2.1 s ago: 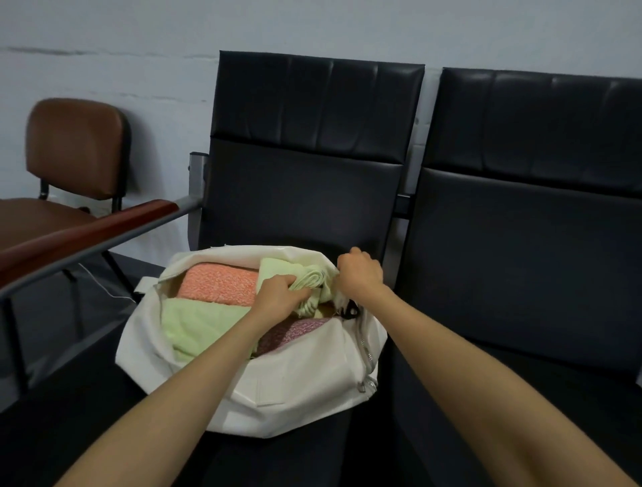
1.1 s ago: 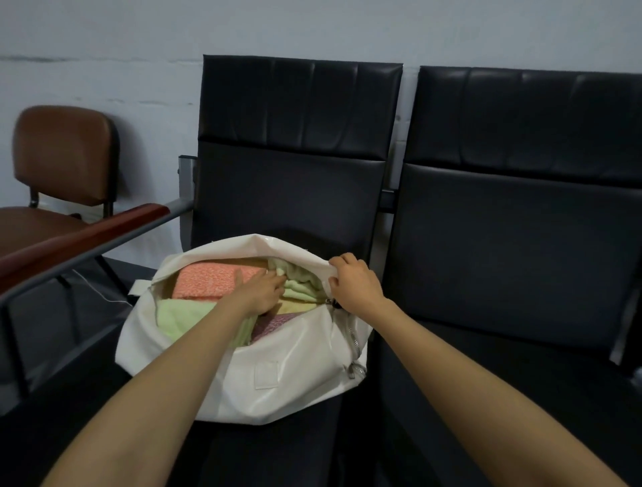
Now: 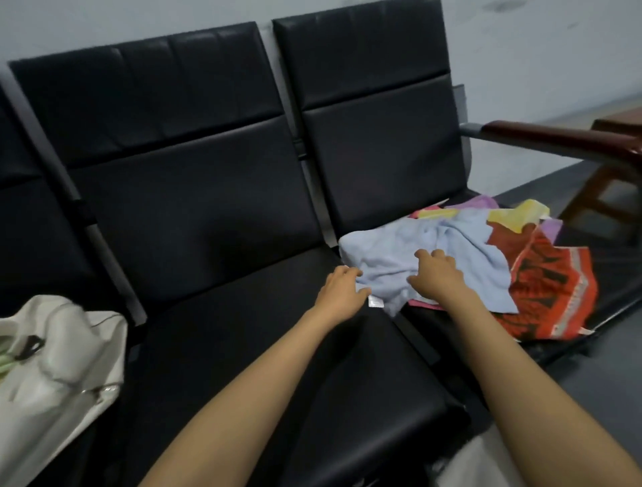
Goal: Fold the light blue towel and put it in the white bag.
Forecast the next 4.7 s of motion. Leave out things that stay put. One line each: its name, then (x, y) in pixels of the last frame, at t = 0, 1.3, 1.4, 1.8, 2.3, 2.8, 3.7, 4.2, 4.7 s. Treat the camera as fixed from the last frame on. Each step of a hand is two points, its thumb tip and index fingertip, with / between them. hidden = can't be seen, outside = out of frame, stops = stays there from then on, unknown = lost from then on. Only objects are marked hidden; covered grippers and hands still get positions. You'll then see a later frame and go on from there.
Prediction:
light blue towel: (426, 256) (422, 264) (416, 265) (330, 335) (251, 373) (246, 405) (253, 391) (266, 381) (267, 369)
left hand: (370, 287)/(361, 270) (285, 288)/(290, 295) (255, 304)/(262, 313) (205, 350)/(213, 362) (236, 400)/(220, 417) (198, 373)/(186, 382) (181, 379)/(184, 376) (199, 333)/(201, 333) (184, 311)/(162, 318)
right hand: (412, 273)/(419, 253) (380, 271)/(379, 277) (346, 271)/(343, 276) (278, 339)/(277, 334) (250, 378)/(250, 350) (283, 333)/(296, 302) (279, 344)/(307, 342) (284, 320)/(293, 312) (288, 296)/(306, 287)

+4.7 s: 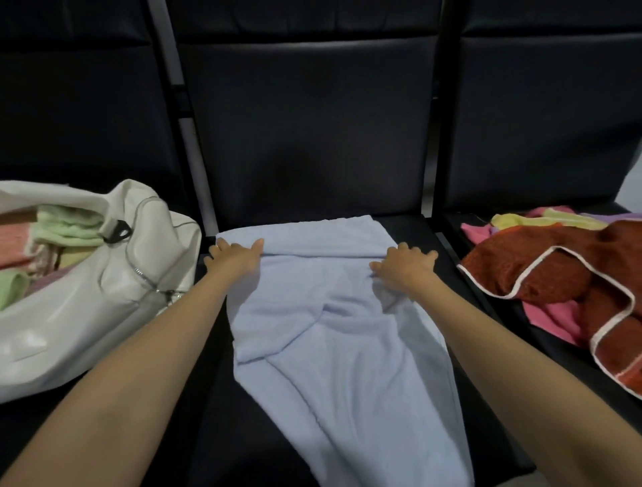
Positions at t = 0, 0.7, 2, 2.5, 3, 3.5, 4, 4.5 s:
light blue towel: (341, 336) (342, 350) (339, 369) (327, 321) (326, 318) (320, 329) (317, 322) (308, 277)
left hand: (260, 241)/(234, 240) (249, 336)/(239, 336) (249, 327)/(246, 314) (207, 299)/(189, 291) (241, 316)/(227, 322) (239, 389)/(230, 380) (208, 377)/(193, 369) (87, 205)/(96, 175)
right hand: (374, 262)/(393, 257) (414, 323)/(427, 315) (419, 314)/(435, 318) (420, 274)/(437, 254) (413, 332)/(429, 304) (422, 388)/(421, 375) (438, 345)/(439, 339) (519, 145)/(517, 121)

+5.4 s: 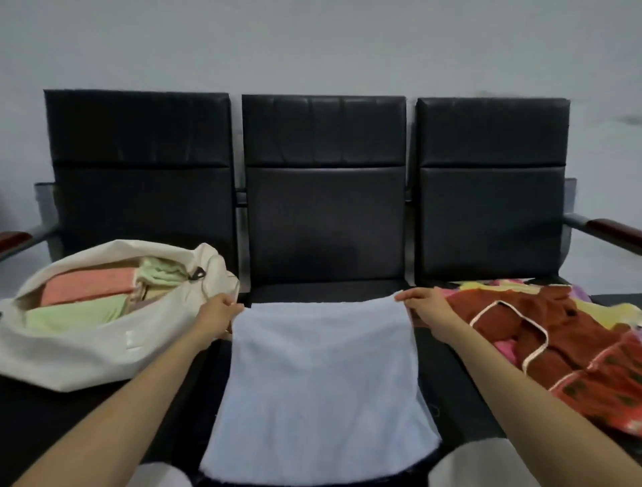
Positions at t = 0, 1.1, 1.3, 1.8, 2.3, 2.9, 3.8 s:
light blue towel: (323, 387) (322, 376) (322, 350) (322, 261) (334, 345) (329, 308) (327, 359)
left hand: (240, 304)/(235, 311) (261, 302)/(251, 301) (253, 265)/(241, 271) (215, 218)/(203, 211) (215, 236)/(232, 238) (230, 306)/(243, 303) (256, 341)/(256, 328)
right hand: (407, 305)/(395, 302) (393, 308)/(391, 302) (404, 275)/(399, 273) (435, 209)/(436, 199) (440, 225)/(428, 228) (423, 292)/(408, 286) (397, 329)/(395, 340)

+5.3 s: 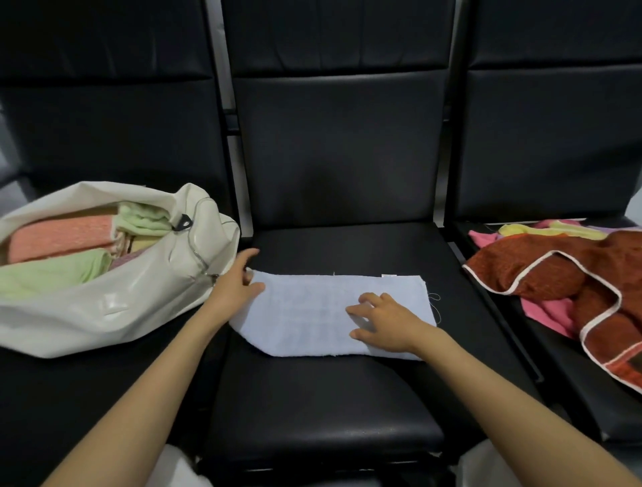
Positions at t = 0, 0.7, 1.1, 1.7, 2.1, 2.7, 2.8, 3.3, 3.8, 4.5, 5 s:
light blue towel: (331, 314) (372, 316) (378, 313) (345, 321) (339, 327) (341, 318) (338, 312) (335, 299) (332, 307) (252, 233) (142, 210)
left hand: (263, 283)/(262, 257) (411, 289)/(410, 267) (358, 278)/(360, 263) (340, 314)/(332, 290) (293, 313)/(285, 314) (301, 301)/(287, 299) (295, 293)/(294, 277) (301, 303)/(294, 267) (292, 312)/(288, 300) (185, 251)/(198, 223) (89, 212)/(95, 211)
right hand: (350, 328)/(345, 305) (411, 289)/(405, 293) (409, 288)/(418, 257) (349, 311)/(355, 286) (364, 310)/(391, 298) (365, 295)/(374, 291) (370, 281)/(373, 260) (363, 306)/(360, 267) (370, 301)/(366, 288) (278, 223)/(266, 210) (146, 197)/(135, 196)

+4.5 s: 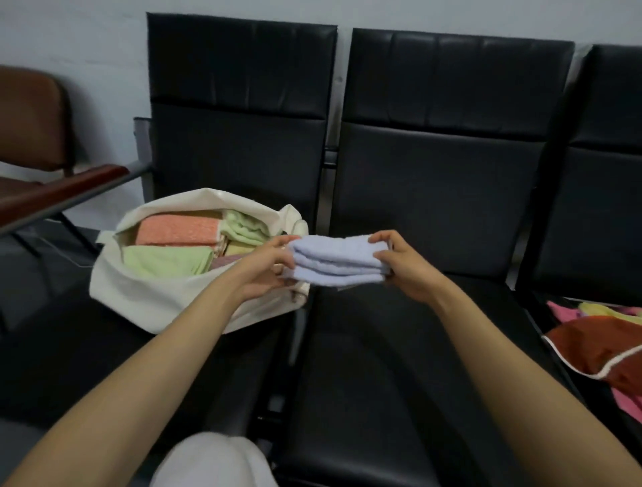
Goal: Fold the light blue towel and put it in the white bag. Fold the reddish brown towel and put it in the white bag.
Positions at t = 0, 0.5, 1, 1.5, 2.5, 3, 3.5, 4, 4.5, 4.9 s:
light blue towel: (338, 259) (241, 219) (230, 232) (244, 232) (248, 235) (226, 232) stops
reddish brown towel: (600, 348) (600, 348) (600, 348) (600, 348) (600, 348) (600, 348) (600, 348) outside outside (534, 366)
white bag: (196, 261) (196, 261) (196, 261) (203, 270) (197, 262) (255, 269) stops
left hand: (295, 265)/(309, 244) (211, 215)/(216, 215) (248, 224)/(253, 232) (247, 225)/(249, 229) (227, 237)/(228, 223) (364, 249)/(359, 222) (575, 361)/(567, 328) (606, 362)/(594, 354) (503, 266)/(500, 269) (387, 335)/(391, 342)
right hand: (376, 257)/(368, 243) (261, 211)/(251, 209) (255, 214)/(262, 196) (272, 214)/(278, 203) (271, 214)/(274, 208) (391, 249)/(399, 222) (641, 391)/outside outside (590, 330)/(591, 305) (455, 358)/(460, 349)

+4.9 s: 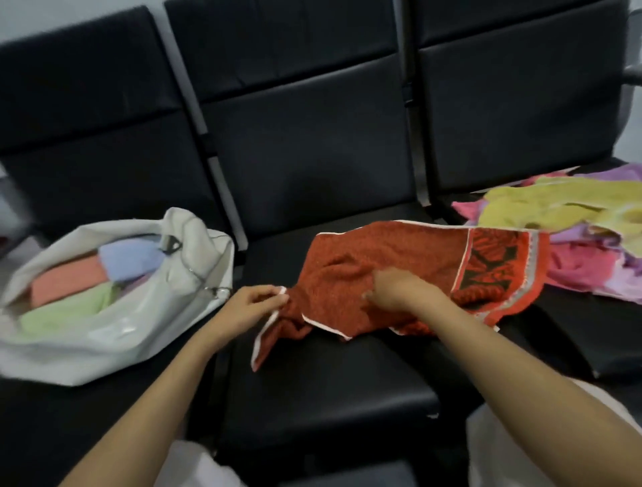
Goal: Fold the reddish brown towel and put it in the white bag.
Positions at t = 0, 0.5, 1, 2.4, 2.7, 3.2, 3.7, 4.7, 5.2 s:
reddish brown towel: (396, 273) (334, 275) (309, 296) (332, 295) (329, 295) (325, 299) (323, 277) (317, 280) (314, 283)
left hand: (287, 296)/(293, 302) (312, 313)/(311, 299) (285, 295)/(285, 287) (275, 292)/(261, 267) (297, 312)/(279, 299) (257, 295)/(248, 302) (262, 303)/(259, 310) (256, 298)/(250, 284) (278, 350)/(284, 333)
right hand: (361, 291)/(371, 280) (339, 299)/(339, 267) (348, 276)/(363, 281) (382, 248)/(391, 227) (389, 272)/(410, 265) (400, 261)/(402, 259) (398, 254)/(415, 258) (404, 262)/(407, 256) (419, 290)/(417, 291)

